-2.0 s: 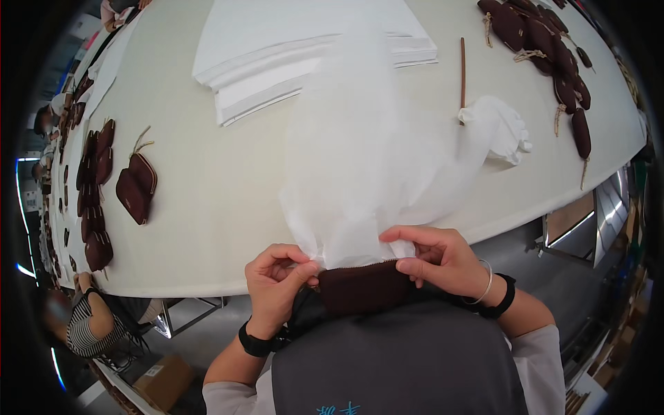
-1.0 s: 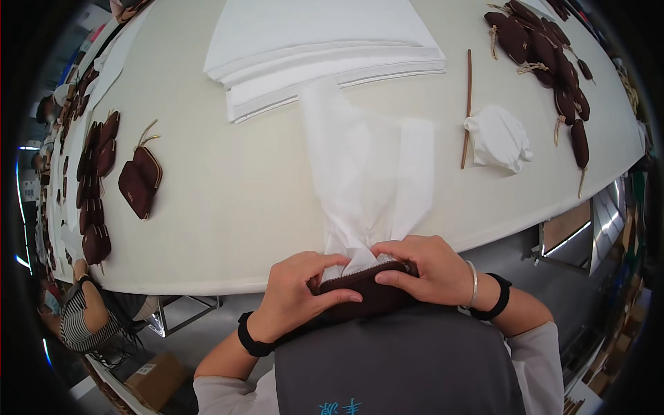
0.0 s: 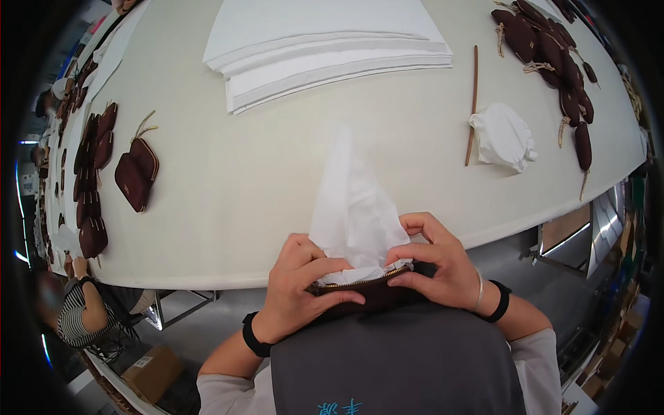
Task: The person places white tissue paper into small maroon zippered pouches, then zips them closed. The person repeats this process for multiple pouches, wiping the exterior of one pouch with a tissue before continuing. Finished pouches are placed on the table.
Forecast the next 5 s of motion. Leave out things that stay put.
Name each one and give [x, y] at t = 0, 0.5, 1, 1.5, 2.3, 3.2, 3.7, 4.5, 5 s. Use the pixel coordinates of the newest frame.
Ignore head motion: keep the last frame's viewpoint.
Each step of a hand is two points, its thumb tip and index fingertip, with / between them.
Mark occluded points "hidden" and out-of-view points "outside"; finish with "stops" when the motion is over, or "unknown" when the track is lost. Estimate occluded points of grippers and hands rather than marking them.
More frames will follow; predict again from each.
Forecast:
maroon zippered pouch with cord pull: [367, 293] [364, 291] [368, 292] [375, 295] [374, 283] [379, 277] [373, 261] [353, 255] [384, 231]
white tissue paper sheet: [355, 218] [357, 245] [358, 253] [377, 273] [382, 252] hidden hidden hidden [406, 193]
left hand: [355, 297]/[346, 263] [362, 301]/[346, 248] [359, 305]/[352, 248] [366, 306]/[370, 260] [360, 268]/[368, 247] [385, 241]/[383, 239] [385, 222]/[379, 224] [358, 270]/[386, 208] [358, 224]/[355, 167]
right hand: [391, 282]/[388, 259] [388, 289]/[374, 252] [390, 287]/[383, 262] [388, 290]/[376, 257] [401, 260]/[387, 246] [395, 258]/[400, 247] [388, 235]/[405, 222] [388, 241]/[380, 217] [404, 254]/[407, 181]

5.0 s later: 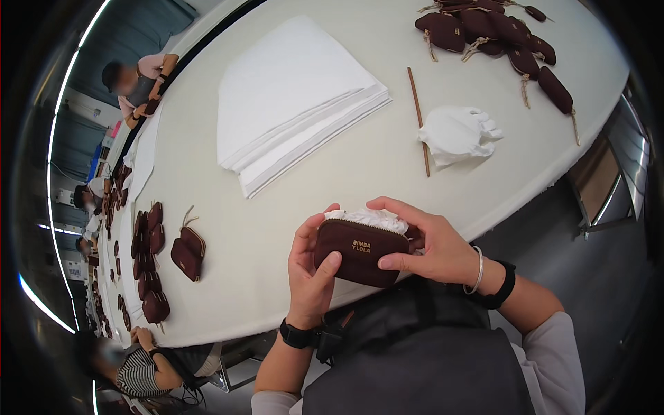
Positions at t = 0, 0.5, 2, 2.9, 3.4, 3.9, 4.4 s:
maroon zippered pouch with cord pull: [361, 252] [374, 270] [371, 275] [381, 282] [378, 294] [380, 296] [377, 288]
white tissue paper sheet: [369, 218] [364, 240] [366, 243] [383, 254] [385, 273] hidden hidden
left hand: [336, 251]/[325, 212] [368, 282]/[345, 248] [344, 249]/[344, 247] [378, 262]/[379, 250] [386, 280]/[377, 267] [389, 278]/[381, 271] [379, 262]/[375, 262]
right hand: [383, 266]/[371, 209] [387, 248]/[374, 231] [369, 268]/[376, 260] [393, 253]/[390, 242] [391, 273]/[389, 263] [394, 280]/[398, 275] [397, 298]/[399, 284]

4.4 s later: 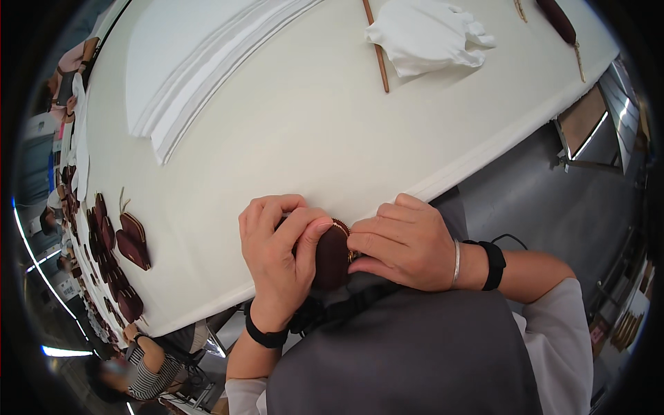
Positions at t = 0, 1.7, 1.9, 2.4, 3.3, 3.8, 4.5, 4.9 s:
maroon zippered pouch with cord pull: [330, 255] [312, 284] [307, 287] [336, 312] [340, 323] [347, 327] [328, 317] [336, 318]
white tissue paper sheet: hidden hidden [296, 268] [302, 278] [314, 299] [344, 314] hidden hidden
left hand: [328, 219]/[322, 219] [313, 272]/[295, 251] [309, 294]/[297, 271] [332, 311]/[314, 295] [363, 340]/[353, 321] [348, 352]/[336, 311] [337, 329]/[332, 298] [360, 327]/[338, 293]
right hand: [359, 262]/[359, 246] [331, 252]/[322, 245] [345, 285]/[329, 276] [342, 287]/[324, 284] [366, 305]/[352, 306] [381, 304]/[369, 305] [377, 293]/[361, 301] [380, 282]/[363, 284]

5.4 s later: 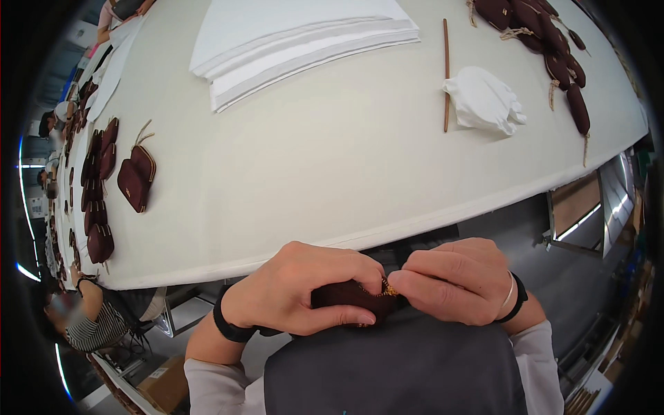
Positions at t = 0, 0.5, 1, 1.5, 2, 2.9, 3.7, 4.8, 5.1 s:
maroon zippered pouch with cord pull: [356, 299] [364, 292] [358, 282] [359, 286] [363, 291] [284, 161] [263, 151] [260, 165] [258, 170]
round pad wrapped in white cloth: [485, 100] [485, 100] [485, 100] [485, 100] [485, 100] [475, 102] [472, 95] [340, 156] [298, 118]
left hand: [367, 324]/[370, 294] [382, 335]/[391, 271] [378, 320]/[381, 254] [376, 320]/[378, 264] [377, 323]/[381, 270] [247, 146]/[275, 134] [285, 178]/[253, 130] [302, 183]/[287, 151] [294, 187]/[275, 153]
right hand: [410, 280]/[401, 281] [423, 291]/[415, 279] [389, 272]/[382, 260] [393, 274]/[375, 266] [395, 279]/[383, 265] [464, 131]/[471, 80] [462, 122]/[464, 71] [356, 202]/[310, 151] [313, 169]/[265, 89]

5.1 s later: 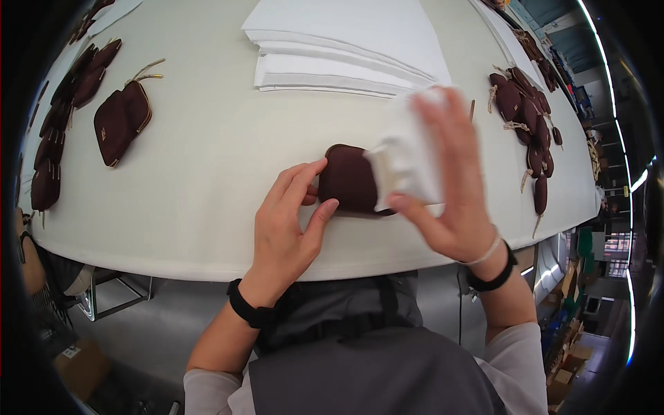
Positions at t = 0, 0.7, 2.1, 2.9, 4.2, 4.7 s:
maroon zippered pouch with cord pull: [357, 182] [366, 193] [397, 200] [374, 203] [368, 224] [416, 199]
round pad wrapped in white cloth: [412, 153] [429, 131] [437, 195] [398, 190] [390, 182] [493, 167]
left hand: [327, 201]/[326, 161] [297, 187]/[297, 148] [371, 243]/[354, 163] [374, 245]/[345, 159] [357, 231]/[332, 154] [375, 251]/[353, 156]
right hand: [384, 197]/[402, 112] [400, 163]/[414, 57] [408, 227]/[436, 163] [381, 217]/[398, 154] [371, 216]/[382, 147] [480, 175]/[500, 145]

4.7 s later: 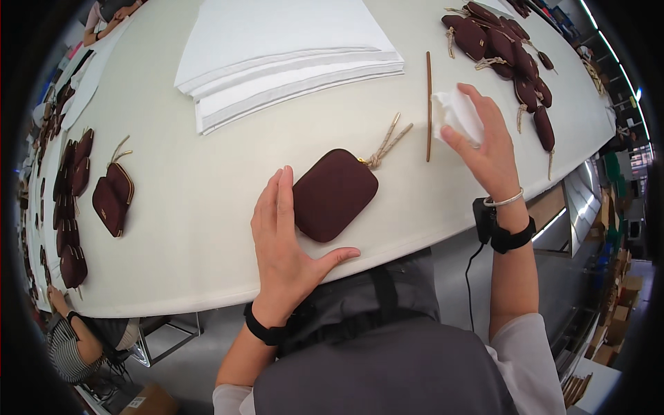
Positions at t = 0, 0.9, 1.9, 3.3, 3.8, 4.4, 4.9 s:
maroon zippered pouch with cord pull: [334, 195] [357, 233] [319, 201] [322, 224] [482, 67] [481, 37] [481, 37]
round pad wrapped in white cloth: [460, 117] [477, 136] stops
left hand: [352, 247]/[286, 167] [329, 269]/[329, 215] [264, 208]/[304, 188] [260, 226]/[289, 192] [325, 216]/[311, 179] [179, 180]/[144, 150] [113, 201]/[88, 194]
right hand: [446, 132]/[460, 90] [360, 242]/[359, 170] [358, 217]/[353, 168] [356, 268]/[368, 186] [512, 88]/[511, 66] [450, 166]/[459, 117] [454, 158]/[468, 117]

